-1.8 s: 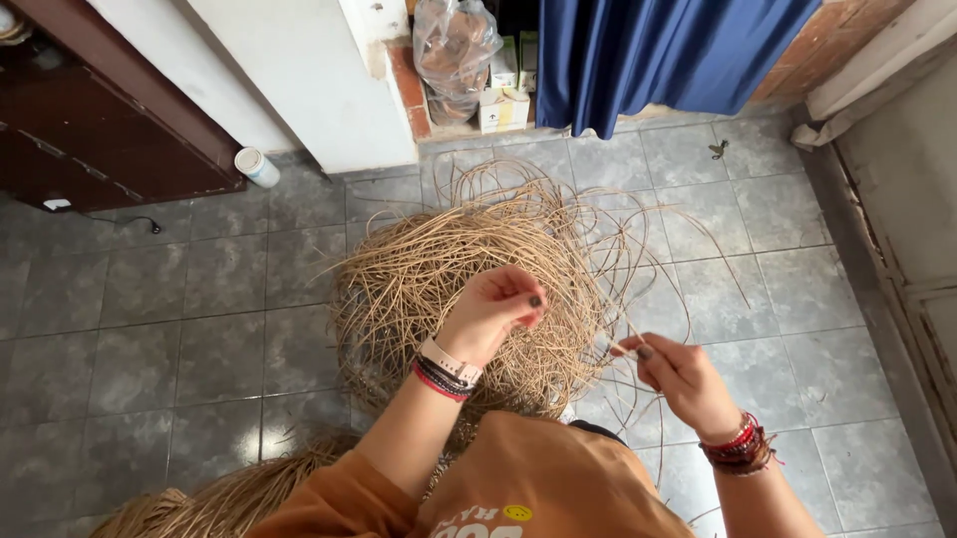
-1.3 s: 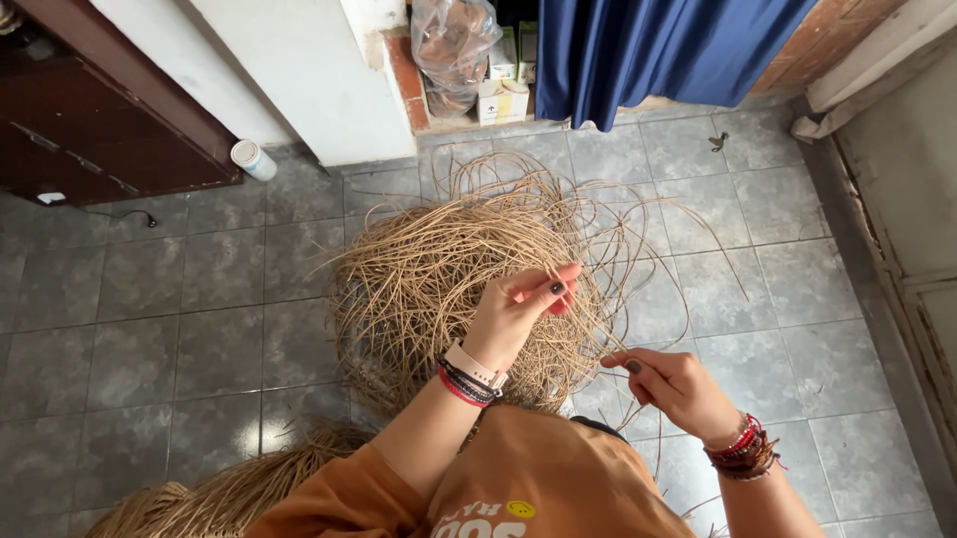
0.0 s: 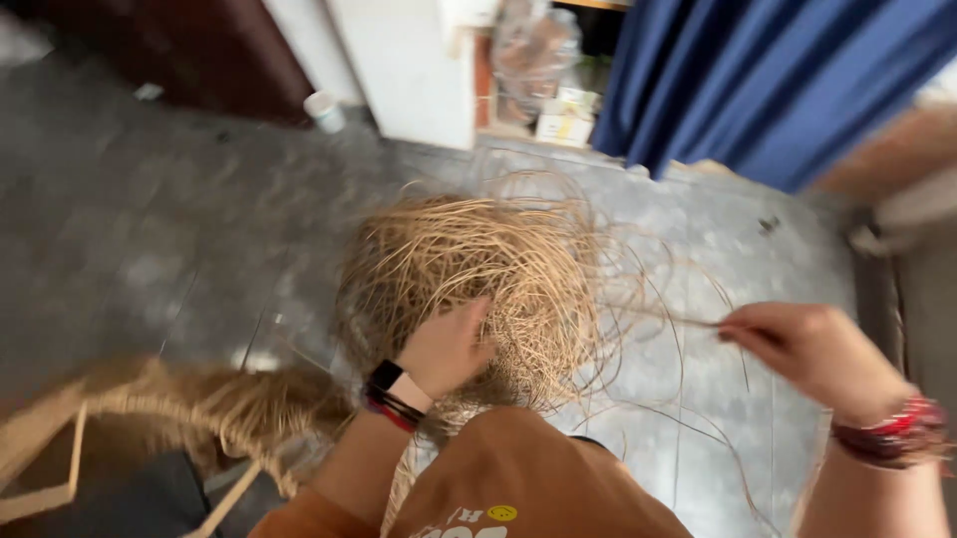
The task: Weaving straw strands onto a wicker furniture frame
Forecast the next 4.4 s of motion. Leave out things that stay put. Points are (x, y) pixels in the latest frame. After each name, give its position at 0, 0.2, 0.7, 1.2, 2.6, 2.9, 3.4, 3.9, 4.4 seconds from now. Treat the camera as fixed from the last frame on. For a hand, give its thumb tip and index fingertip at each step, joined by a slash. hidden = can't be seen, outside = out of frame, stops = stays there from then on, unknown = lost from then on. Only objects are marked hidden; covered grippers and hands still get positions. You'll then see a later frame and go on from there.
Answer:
tan straw strand: (670, 317) (596, 398) hidden hidden outside outside outside outside outside
left hand: (500, 343)/(490, 299) (611, 407)/(597, 347) outside outside outside outside outside outside outside
right hand: (727, 340)/(722, 333) (597, 393)/(596, 391) (530, 533)/(524, 517) outside outside outside outside outside outside

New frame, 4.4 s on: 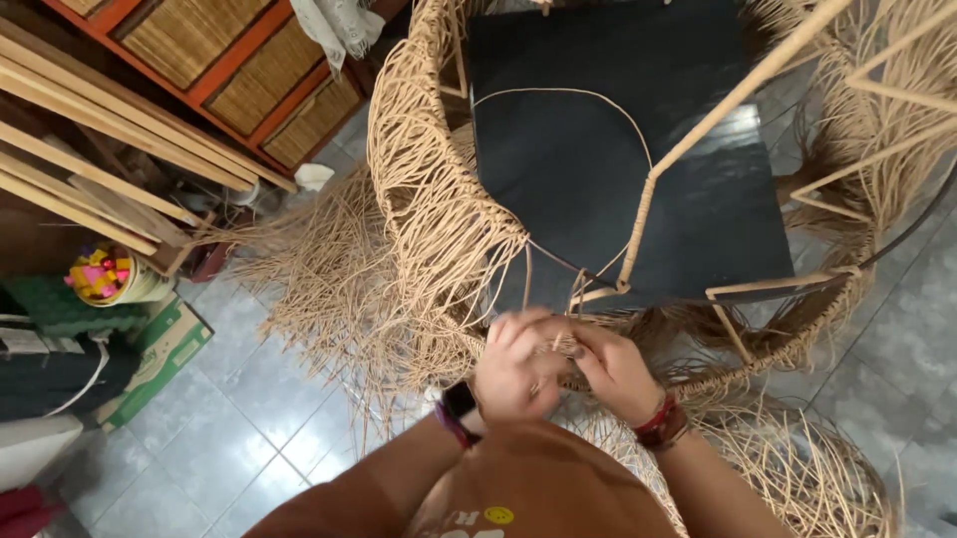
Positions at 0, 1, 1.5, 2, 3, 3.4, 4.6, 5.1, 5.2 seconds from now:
tan straw strand: (556, 321) (558, 300) (548, 297) (545, 289) (538, 288) stops
left hand: (557, 371)/(563, 369) (537, 347)/(549, 329) (583, 398)/(587, 412) (549, 349)/(563, 325) (552, 318)/(540, 304) (494, 400)/(496, 385) (543, 383)/(545, 386) (526, 355)/(546, 340) (523, 343)/(532, 355)
right hand: (567, 339)/(553, 327) (579, 310)/(571, 308) (556, 306)/(545, 302) (553, 303)/(543, 294) (543, 309)/(527, 297) (546, 312)/(534, 293) (550, 302)/(519, 298) (542, 313)/(522, 300) (538, 315)/(520, 299)

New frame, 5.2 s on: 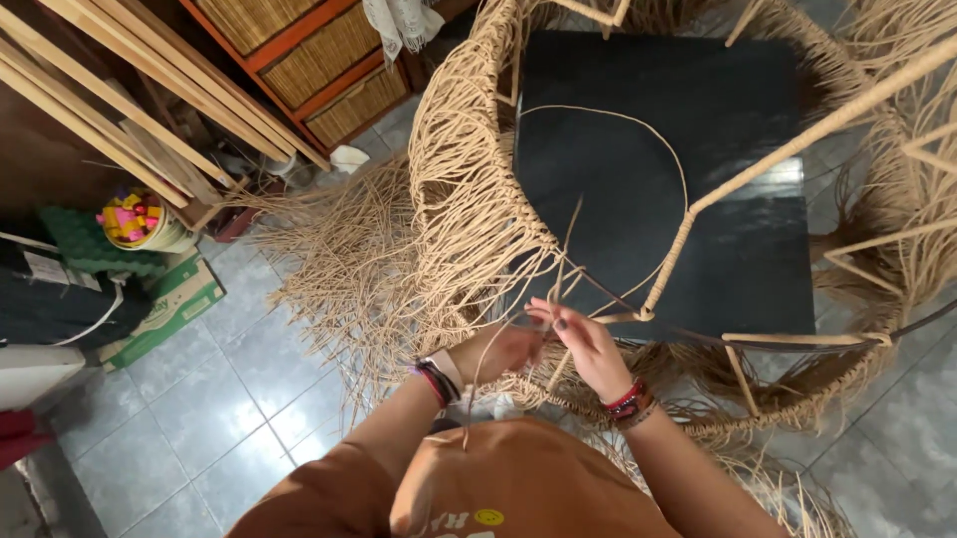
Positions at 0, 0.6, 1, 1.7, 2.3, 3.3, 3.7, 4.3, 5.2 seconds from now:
tan straw strand: (558, 290) (563, 300) (574, 291) (579, 281) (576, 284) (522, 282) hidden hidden hidden
left hand: (532, 348)/(539, 362) (535, 348)/(534, 318) (552, 318)/(555, 322) (523, 168)/(527, 202) (475, 163)/(497, 210) (443, 344)/(447, 355) (450, 345)/(458, 363) outside outside
right hand: (554, 321)/(538, 303) (555, 324)/(541, 311) (574, 317)/(548, 316) (582, 341)/(563, 341) (574, 357)/(560, 361) (564, 255)/(569, 248) (598, 317)/(607, 280) outside outside

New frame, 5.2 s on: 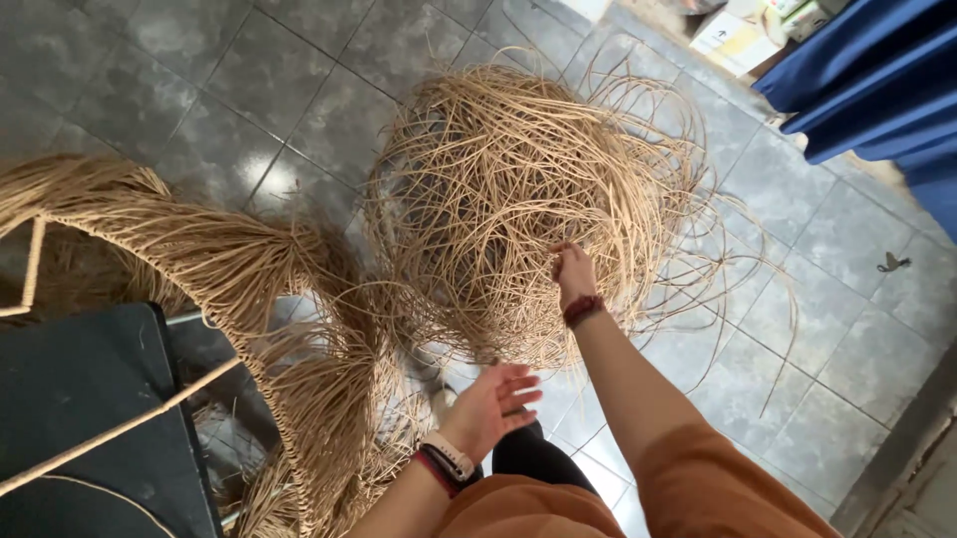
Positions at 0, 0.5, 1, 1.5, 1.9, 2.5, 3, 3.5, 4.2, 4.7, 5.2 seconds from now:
tan straw strand: (556, 251) (581, 434) (636, 530) outside (674, 524) outside (711, 525) outside outside outside outside
left hand: (507, 364)/(525, 374) (503, 303)/(528, 299) outside (707, 512)/(728, 534) outside (671, 480)/(701, 498) (623, 429)/(651, 435) outside outside outside outside
right hand: (564, 248)/(548, 249) (648, 516)/outside (702, 464)/(651, 436) outside (687, 510)/(648, 495) outside/(661, 532) outside (705, 480)/(667, 435) outside/(693, 506) outside/(571, 510) outside

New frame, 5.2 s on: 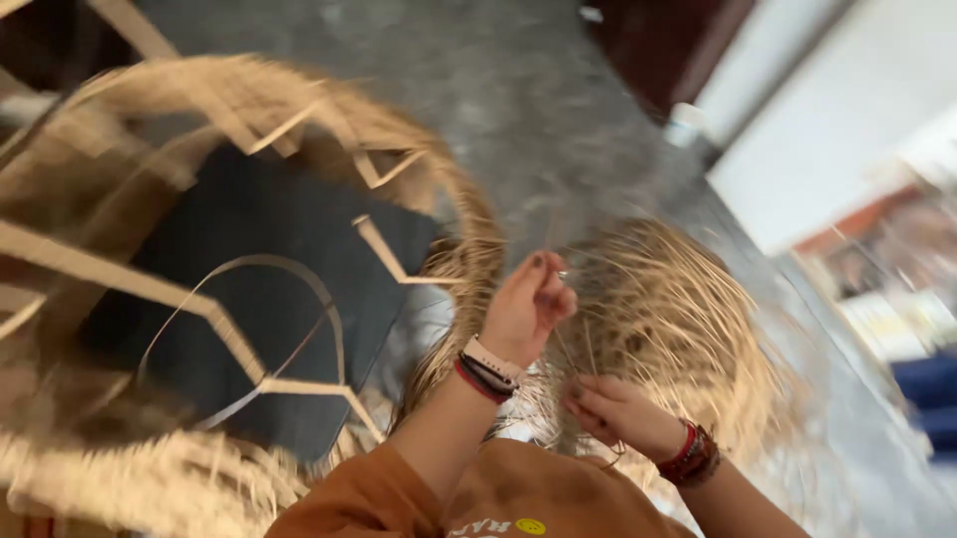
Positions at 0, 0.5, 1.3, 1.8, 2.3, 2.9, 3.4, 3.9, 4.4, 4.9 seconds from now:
tan straw strand: (576, 347) (474, 399) outside outside outside outside outside outside (246, 535) (276, 498)
left hand: (544, 264)/(561, 272) (424, 385)/(438, 362) outside outside outside outside outside outside outside (297, 496)/(252, 477)
right hand: (573, 388)/(579, 407) (489, 436)/(492, 455) (427, 530)/outside outside outside/(460, 536) outside outside (319, 531)/(334, 519) (268, 494)/(283, 486) (265, 488)/(272, 485)

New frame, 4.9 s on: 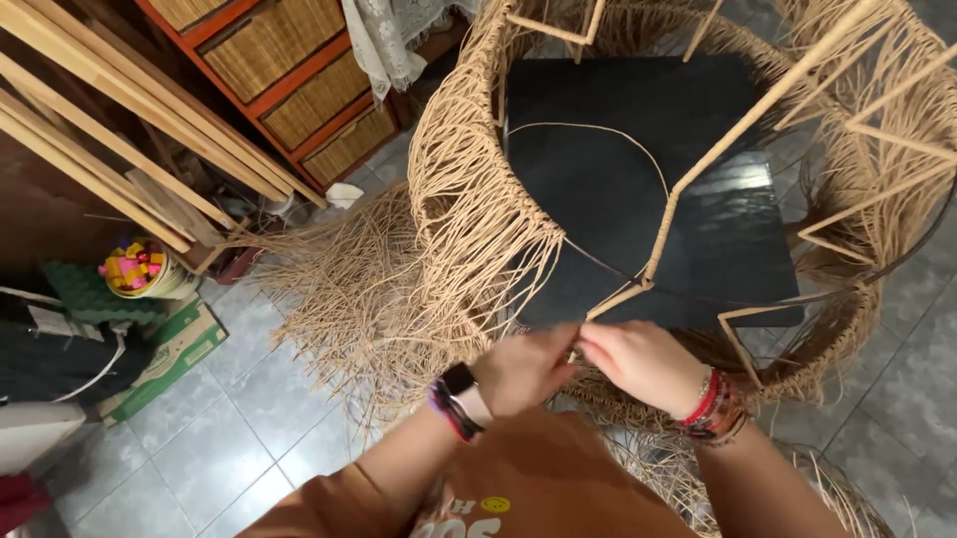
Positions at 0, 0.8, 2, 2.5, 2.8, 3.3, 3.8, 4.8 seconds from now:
tan straw strand: (574, 353) (585, 343) (603, 302) (599, 285) (587, 298) (581, 292) (573, 289) (570, 287)
left hand: (579, 368)/(579, 320) (544, 322)/(548, 292) (598, 297)/(599, 292) (596, 354)/(595, 334) (570, 344)/(578, 336) (578, 377)/(579, 388) (564, 353)/(578, 353) (554, 407)/(541, 416)
right hand: (588, 344)/(580, 341) (629, 328)/(614, 331) (610, 330)/(612, 321) (612, 322)/(601, 329) (601, 313)/(597, 309) (584, 307)/(578, 300) (578, 310)/(570, 299) (588, 298)/(568, 292)

